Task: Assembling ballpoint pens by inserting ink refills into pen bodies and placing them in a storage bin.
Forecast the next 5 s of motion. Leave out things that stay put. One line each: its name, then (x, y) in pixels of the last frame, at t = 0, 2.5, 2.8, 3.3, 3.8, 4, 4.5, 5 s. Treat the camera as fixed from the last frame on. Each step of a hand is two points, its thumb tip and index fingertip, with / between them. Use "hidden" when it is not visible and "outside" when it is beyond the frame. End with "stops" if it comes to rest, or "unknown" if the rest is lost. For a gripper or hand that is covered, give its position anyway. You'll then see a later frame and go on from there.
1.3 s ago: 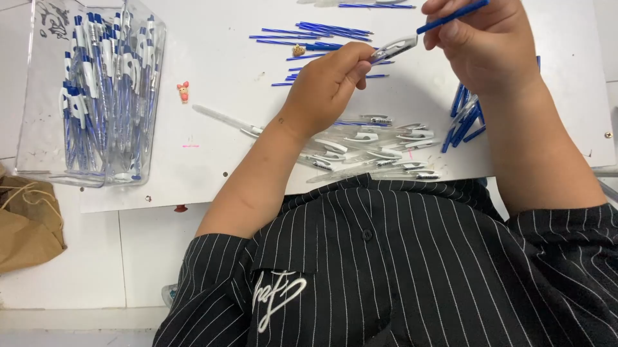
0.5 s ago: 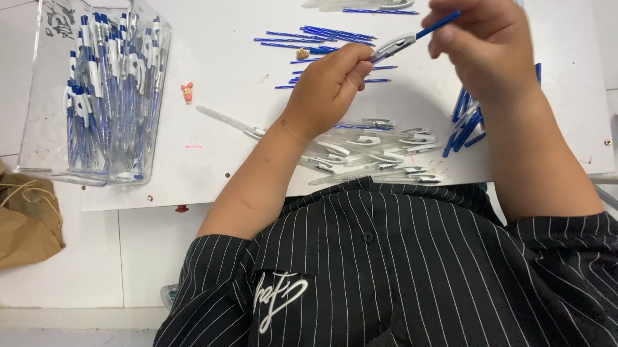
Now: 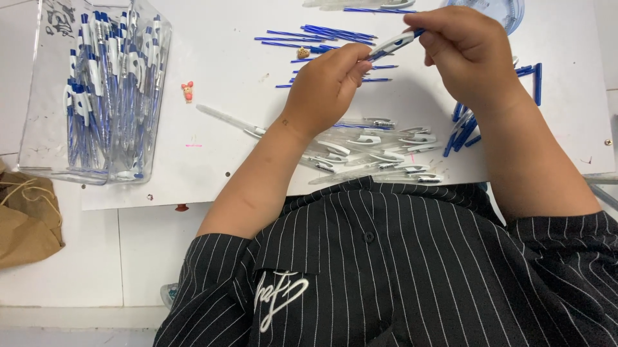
left hand: (366, 64)/(368, 63) (359, 97)/(364, 96) (360, 96)/(366, 91) (363, 96)/(366, 92) (359, 96)/(365, 92) (360, 96)/(366, 94) stops
right hand: (428, 34)/(410, 19) (566, 3)/(568, 1) (503, 4)/outside (489, 9)/outside (512, 14)/(527, 1) (505, 12)/(519, 3) (491, 5)/(496, 3) (484, 6)/(493, 7)

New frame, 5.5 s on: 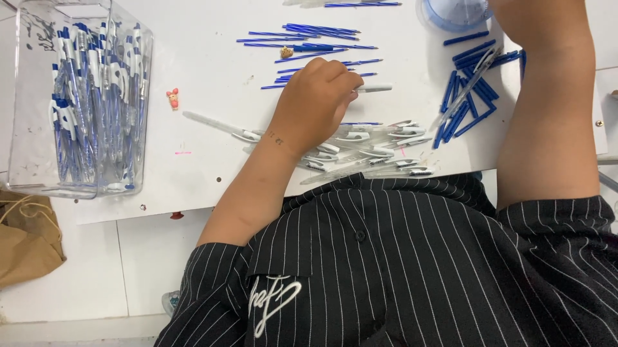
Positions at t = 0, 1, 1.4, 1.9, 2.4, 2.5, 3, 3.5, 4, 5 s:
clear pen barrel with white clip: (360, 89) (364, 94) (363, 93) (364, 93) (359, 75) (357, 72) (357, 71) (351, 59) (334, 56) (348, 59)
small metal spring: hidden hidden hidden hidden hidden (407, 48) (395, 55) hidden hidden hidden
thin blue ink refill: (356, 63) (356, 63) (356, 63) (356, 63) (356, 63) (356, 63) (356, 63) (356, 63) (370, 61) (420, 16)
left hand: (348, 93)/(355, 89) (353, 97)/(358, 94) (353, 98)/(357, 93) (353, 96)/(358, 93) (351, 85)/(355, 78) (350, 82)/(353, 76) (350, 81)/(352, 77) (349, 73)/(353, 63) (335, 59)/(334, 53) (347, 73)/(347, 63)
right hand: (509, 3)/outside outside (458, 2)/outside unknown

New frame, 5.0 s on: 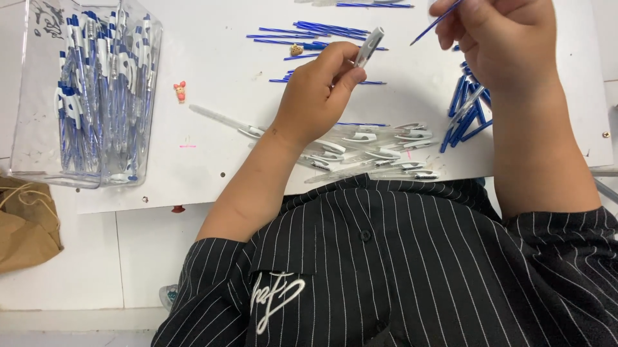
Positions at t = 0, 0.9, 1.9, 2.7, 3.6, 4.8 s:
clear pen barrel with white clip: (360, 60) (367, 64) (359, 58) (370, 70) stops
thin blue ink refill: (440, 18) (421, 22) (367, 35) hidden hidden hidden
blue pen plunger: hidden hidden (438, 23) (428, 50) (419, 37) (396, 52)
left hand: (358, 73)/(359, 64) (361, 77)/(363, 72) (362, 71)/(357, 60) (365, 81)/(366, 76) (366, 82)/(367, 79) (360, 78)/(358, 83)
right hand: outside/(447, 5) (450, 17)/(448, 6) (447, 32)/(433, 19) (425, 36)/(416, 19) (427, 26)/(422, 20) (411, 37)/(410, 50)

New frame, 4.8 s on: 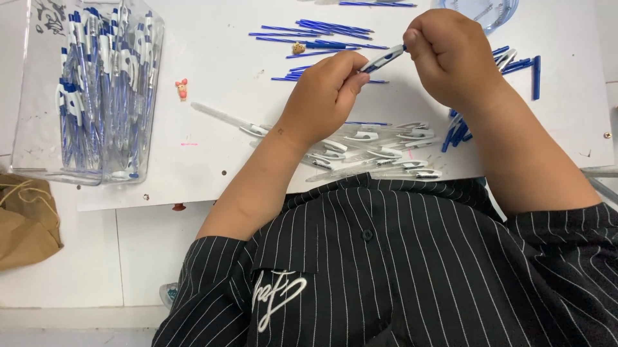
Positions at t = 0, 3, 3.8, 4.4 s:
clear pen barrel with white clip: hidden (381, 46) (378, 48) (354, 29)
left hand: (363, 76)/(361, 81) (351, 66)/(365, 57) (355, 58)/(361, 57) (346, 45)/(350, 37)
right hand: (414, 35)/(413, 48) outside (431, 24)/(426, 29) (396, 45)/(394, 44)

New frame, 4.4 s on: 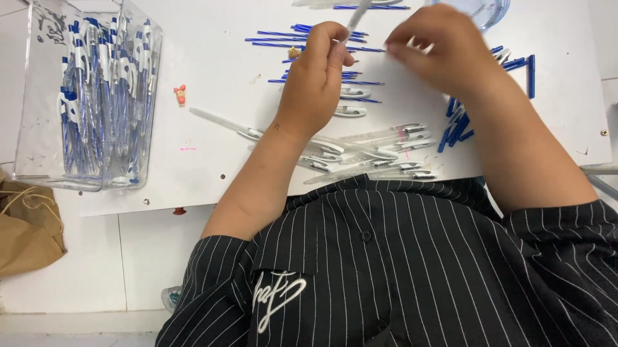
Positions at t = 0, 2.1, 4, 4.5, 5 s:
clear pen barrel with white clip: (348, 31) (374, 41) (385, 51) (387, 54) (388, 55)
thin blue ink refill: hidden (385, 23) (379, 57) (381, 60) (382, 62)
left hand: (340, 48)/(345, 39) (358, 63)/(367, 55) (363, 71)/(375, 62) (364, 73)/(376, 66) (365, 76)/(377, 70)
right hand: (391, 46)/(388, 45) (462, 29)/(464, 25) unknown

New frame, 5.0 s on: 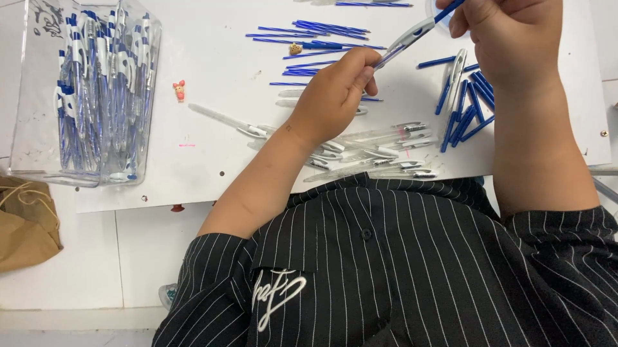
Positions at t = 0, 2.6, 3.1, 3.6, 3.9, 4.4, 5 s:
clear pen barrel with white clip: hidden (323, 98) (375, 45) (368, 43) (374, 46) (376, 50) (360, 29)
thin blue ink refill: (351, 45) (351, 45) hidden hidden hidden hidden (365, 45)
left hand: (367, 73)/(379, 67) (298, 97)/(310, 102) (339, 60)/(348, 58) (344, 58)/(360, 48) (350, 61)/(364, 52) (352, 64)/(366, 55) (341, 51)/(353, 38)

